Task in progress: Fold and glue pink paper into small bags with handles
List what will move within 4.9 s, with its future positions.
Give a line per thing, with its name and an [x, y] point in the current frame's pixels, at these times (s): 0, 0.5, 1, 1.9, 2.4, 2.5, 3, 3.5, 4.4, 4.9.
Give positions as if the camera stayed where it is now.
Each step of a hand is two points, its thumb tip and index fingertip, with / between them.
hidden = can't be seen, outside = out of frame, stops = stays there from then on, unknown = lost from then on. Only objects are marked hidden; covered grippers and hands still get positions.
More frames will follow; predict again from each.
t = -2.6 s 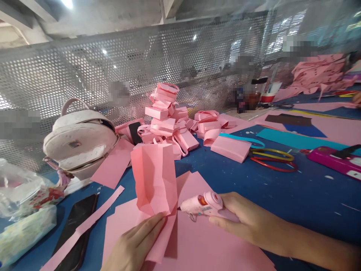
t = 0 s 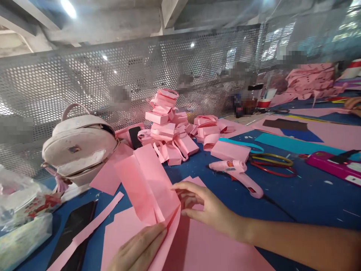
partly folded pink paper bag: [153, 197] [153, 205] [148, 209] [150, 220] [152, 218] [152, 218] [153, 217] [154, 216] [150, 215] [157, 211]
right hand: [178, 214]/[170, 190] [178, 218]/[173, 202] [179, 222]/[175, 208] [182, 233]/[176, 223] [181, 229]/[180, 228] [182, 230]/[180, 228] [183, 232]/[180, 232] [182, 231]/[181, 230] [191, 209]/[180, 219] [189, 226]/[180, 227]

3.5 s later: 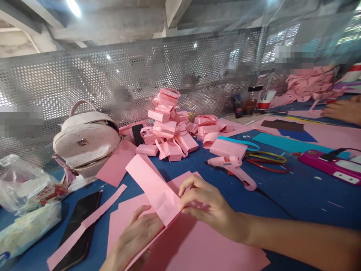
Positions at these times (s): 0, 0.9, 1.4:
right hand: [182, 210]/[181, 210] [190, 192]/[181, 200] [188, 204]/[180, 206]

